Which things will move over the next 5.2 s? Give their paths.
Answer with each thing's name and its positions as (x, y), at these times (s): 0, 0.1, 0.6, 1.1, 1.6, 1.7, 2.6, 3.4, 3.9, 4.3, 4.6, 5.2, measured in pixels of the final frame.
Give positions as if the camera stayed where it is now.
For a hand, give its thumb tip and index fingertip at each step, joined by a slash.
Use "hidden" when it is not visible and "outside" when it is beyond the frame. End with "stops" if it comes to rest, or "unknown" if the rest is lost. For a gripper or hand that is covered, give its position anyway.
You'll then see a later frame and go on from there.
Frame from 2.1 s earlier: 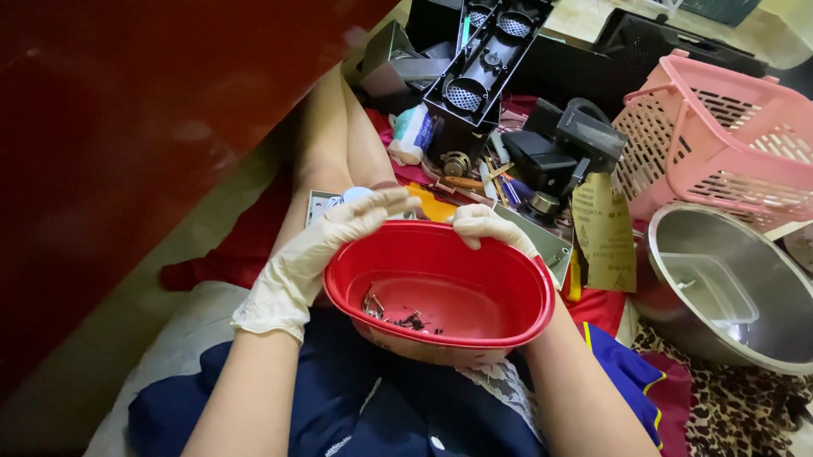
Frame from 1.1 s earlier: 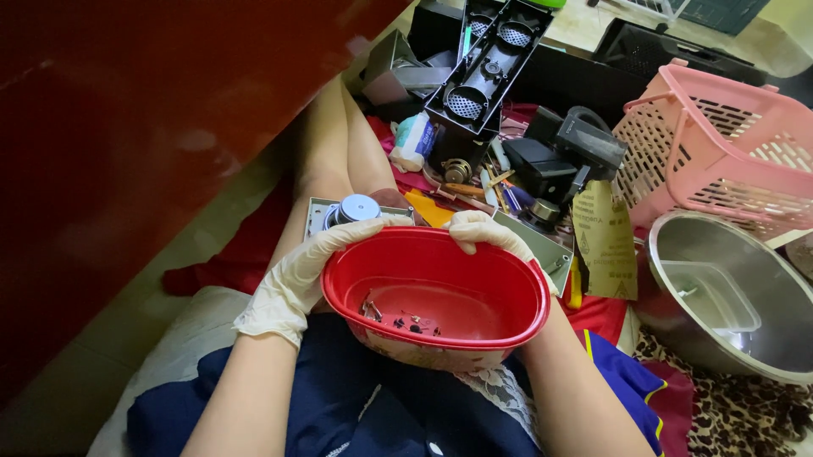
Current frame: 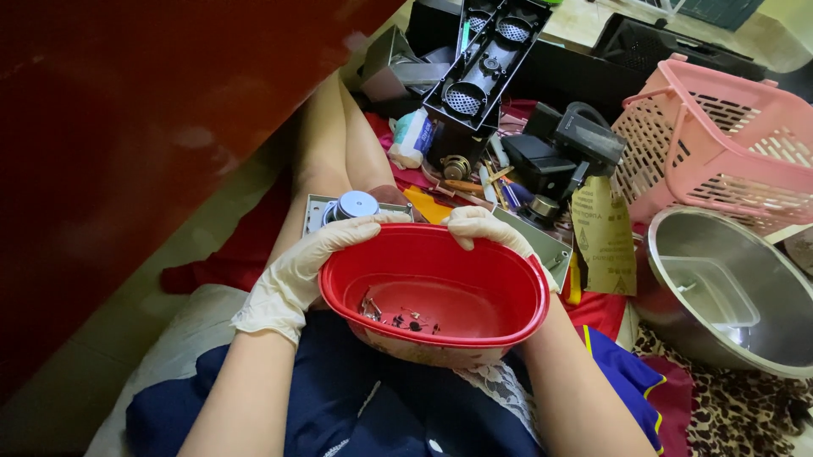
red oval plastic tub: (434, 291) (435, 290) (436, 291) (434, 290) (435, 291) (436, 293) (432, 341) (435, 369) stops
grey panel with speaker driver: (356, 209) (356, 209) (356, 209) (356, 209) (356, 209) (356, 209) (356, 209) (356, 209) (365, 243) (372, 238) (373, 239) (402, 180)
left hand: (379, 219)/(394, 209) (379, 219)/(393, 210) (381, 217)/(394, 208) (378, 217)/(391, 210) (382, 219)/(395, 211) (380, 218)/(395, 209) (378, 224)/(406, 213) (342, 187)/(336, 171) (382, 201)/(359, 205) (373, 201)/(360, 212) (379, 184)/(363, 208) (393, 90)/(377, 142)
right hand: (455, 246)/(446, 231) (461, 245)/(446, 230) (457, 243)/(451, 233) (464, 247)/(443, 228) (461, 246)/(450, 230) (460, 247)/(452, 230) (459, 186)/(455, 191) (441, 223)/(440, 218) (447, 218)/(440, 217) (442, 212)/(434, 214) (434, 209)/(433, 208) (445, 179)/(426, 181)

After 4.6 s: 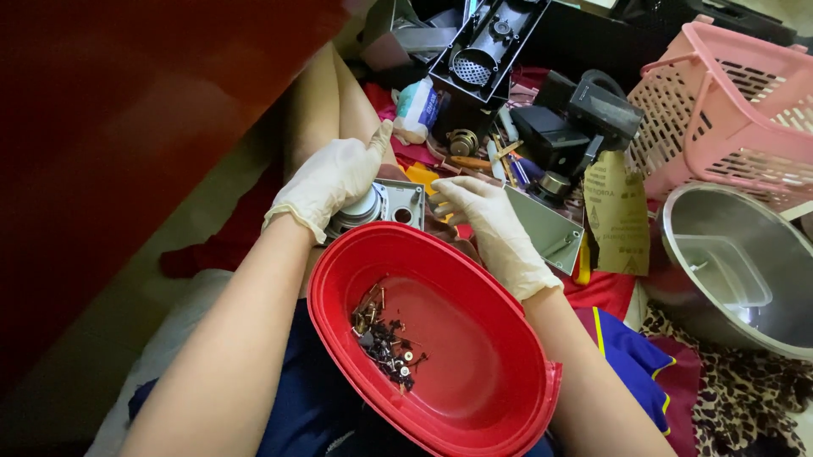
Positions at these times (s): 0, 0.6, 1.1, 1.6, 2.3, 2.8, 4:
red oval plastic tub: (432, 341) (432, 341) (431, 324) (417, 258) (418, 248) (432, 347) (432, 327)
grey panel with speaker driver: (367, 204) (392, 136) (368, 149) (379, 153) (375, 127) (369, 192) (353, 188)
left hand: (376, 150)/(360, 176) (389, 39)/(373, 100) (295, 129)/(338, 126) (349, 138)/(355, 121) (334, 70)/(342, 95) (364, 140)/(358, 149) (370, 134)/(333, 152)
right hand: (433, 176)/(433, 175) (445, 141)/(424, 144) (459, 244)/(416, 220) (425, 203)/(431, 208) (430, 206)/(422, 195) (404, 277)/(369, 262) (414, 179)/(408, 192)

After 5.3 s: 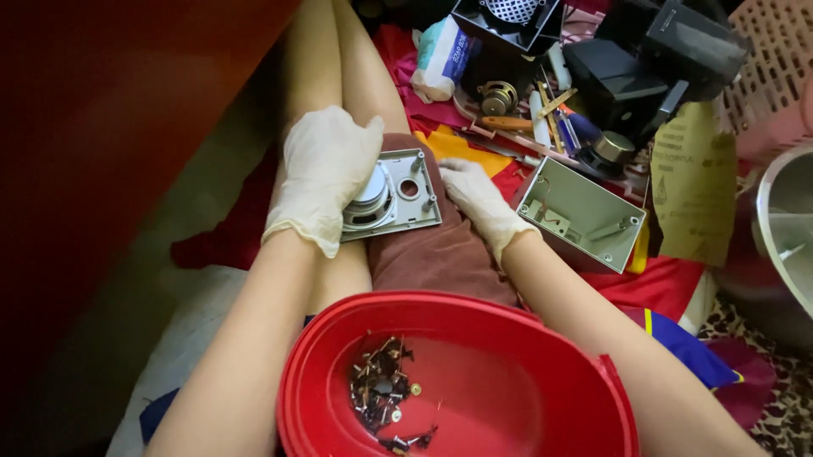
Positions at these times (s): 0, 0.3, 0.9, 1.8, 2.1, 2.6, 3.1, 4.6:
left hand: (381, 110)/(346, 136) (375, 101)/(354, 132) (348, 132)/(361, 139) (365, 251)/(291, 165) (366, 248)/(292, 165) (366, 247)/(293, 164) (365, 247)/(293, 165) (358, 247)/(288, 168)
right hand: (428, 168)/(424, 159) (458, 139)/(448, 133) (432, 150)/(431, 135) (336, 227)/(348, 150) (335, 226)/(346, 153) (331, 229)/(343, 155) (335, 227)/(346, 152) (415, 177)/(423, 166)

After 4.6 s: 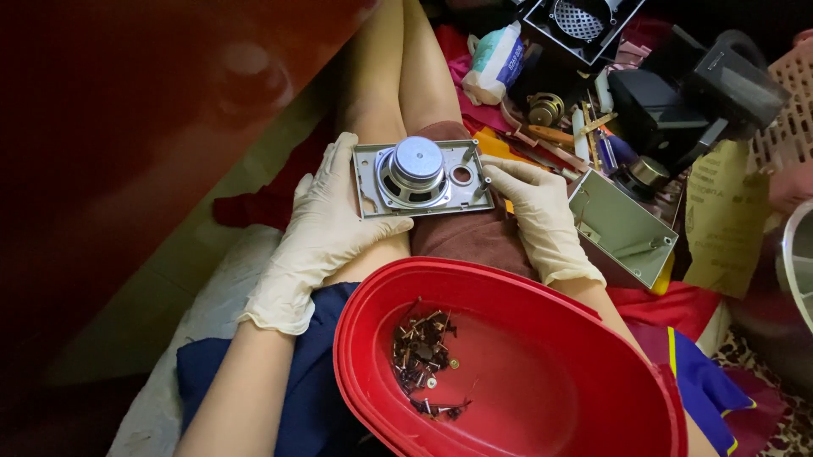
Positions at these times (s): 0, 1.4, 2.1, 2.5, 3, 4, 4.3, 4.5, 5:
red oval plastic tub: (506, 368) (505, 303) (508, 302) (516, 300) (667, 227) (657, 184) (684, 174) (672, 185) (667, 177)
grey panel with speaker driver: (420, 178) (441, 181) stops
open grey speaker box: (619, 231) (619, 231) (619, 231) (619, 231) (619, 231) (619, 231) (619, 231) (642, 247) (696, 278)
left hand: (413, 226)/(353, 140) (451, 226)/(440, 206) (464, 216)/(456, 188) (475, 213)/(462, 186) (634, 134)/(628, 109) (578, 141)/(563, 142) (581, 140)/(568, 141) (579, 144)/(564, 144) (585, 141)/(571, 139)
right hand: (481, 167)/(487, 157) (502, 288)/(492, 284) (459, 279)/(444, 259) (471, 295)/(470, 283) (614, 216)/(605, 182) (724, 210)/(710, 220) (677, 225)/(677, 241) (659, 250)/(668, 257) (706, 305)/(725, 313)

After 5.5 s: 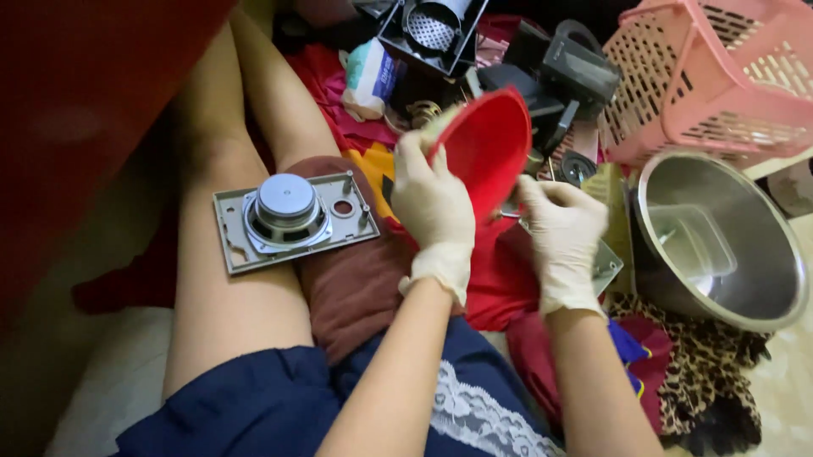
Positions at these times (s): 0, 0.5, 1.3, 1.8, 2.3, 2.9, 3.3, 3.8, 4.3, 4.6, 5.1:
red oval plastic tub: (480, 152) (477, 177) (483, 207) stops
handful of small screws: (429, 205) (429, 205) (429, 205) (429, 205) (429, 205) (429, 205) hidden hidden hidden hidden (454, 223)
left hand: (438, 146)/(431, 144) (436, 196)/(425, 182) (448, 169)/(469, 187) (421, 164)/(464, 177) (410, 157)/(459, 156) (422, 167)/(446, 177) (421, 172)/(446, 180) (423, 173)/(447, 179) (421, 170)/(444, 177) (418, 168)/(440, 173) (413, 164)/(435, 167)
right hand: (523, 181)/(529, 189) (468, 183)/(472, 190) (507, 181)/(508, 174) (453, 193)/(447, 192) (504, 170)/(488, 169) (444, 224)/(436, 221) (418, 266)/(420, 257) (427, 269)/(432, 262) (412, 209)/(401, 232) (423, 208)/(415, 219) (467, 191)/(443, 196)

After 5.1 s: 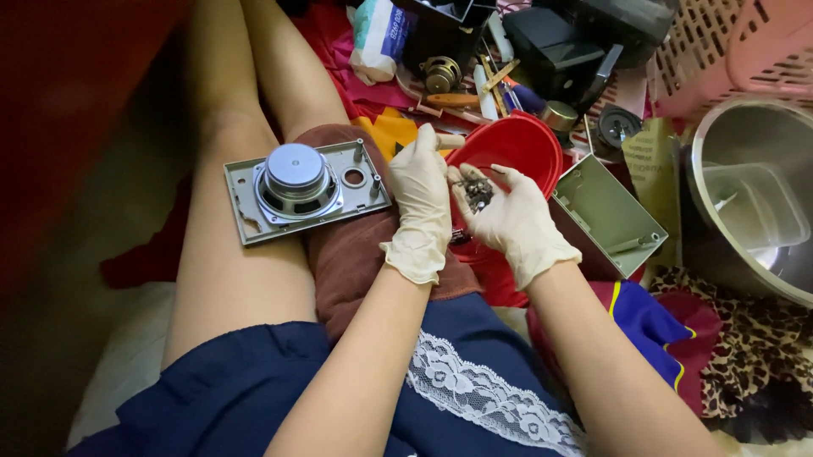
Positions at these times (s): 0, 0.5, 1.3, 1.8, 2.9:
handful of small screws: (476, 193) (497, 177) (518, 167) (526, 153) (511, 172)
left hand: (431, 128)/(457, 131) (435, 129)/(457, 135) (462, 141)/(470, 158) (484, 150)/(479, 130) (485, 166)/(494, 149)
right hand: (494, 158)/(467, 164) (534, 156)/(484, 143) (559, 150)/(507, 133) (536, 148)/(515, 135) (513, 158)/(507, 148)

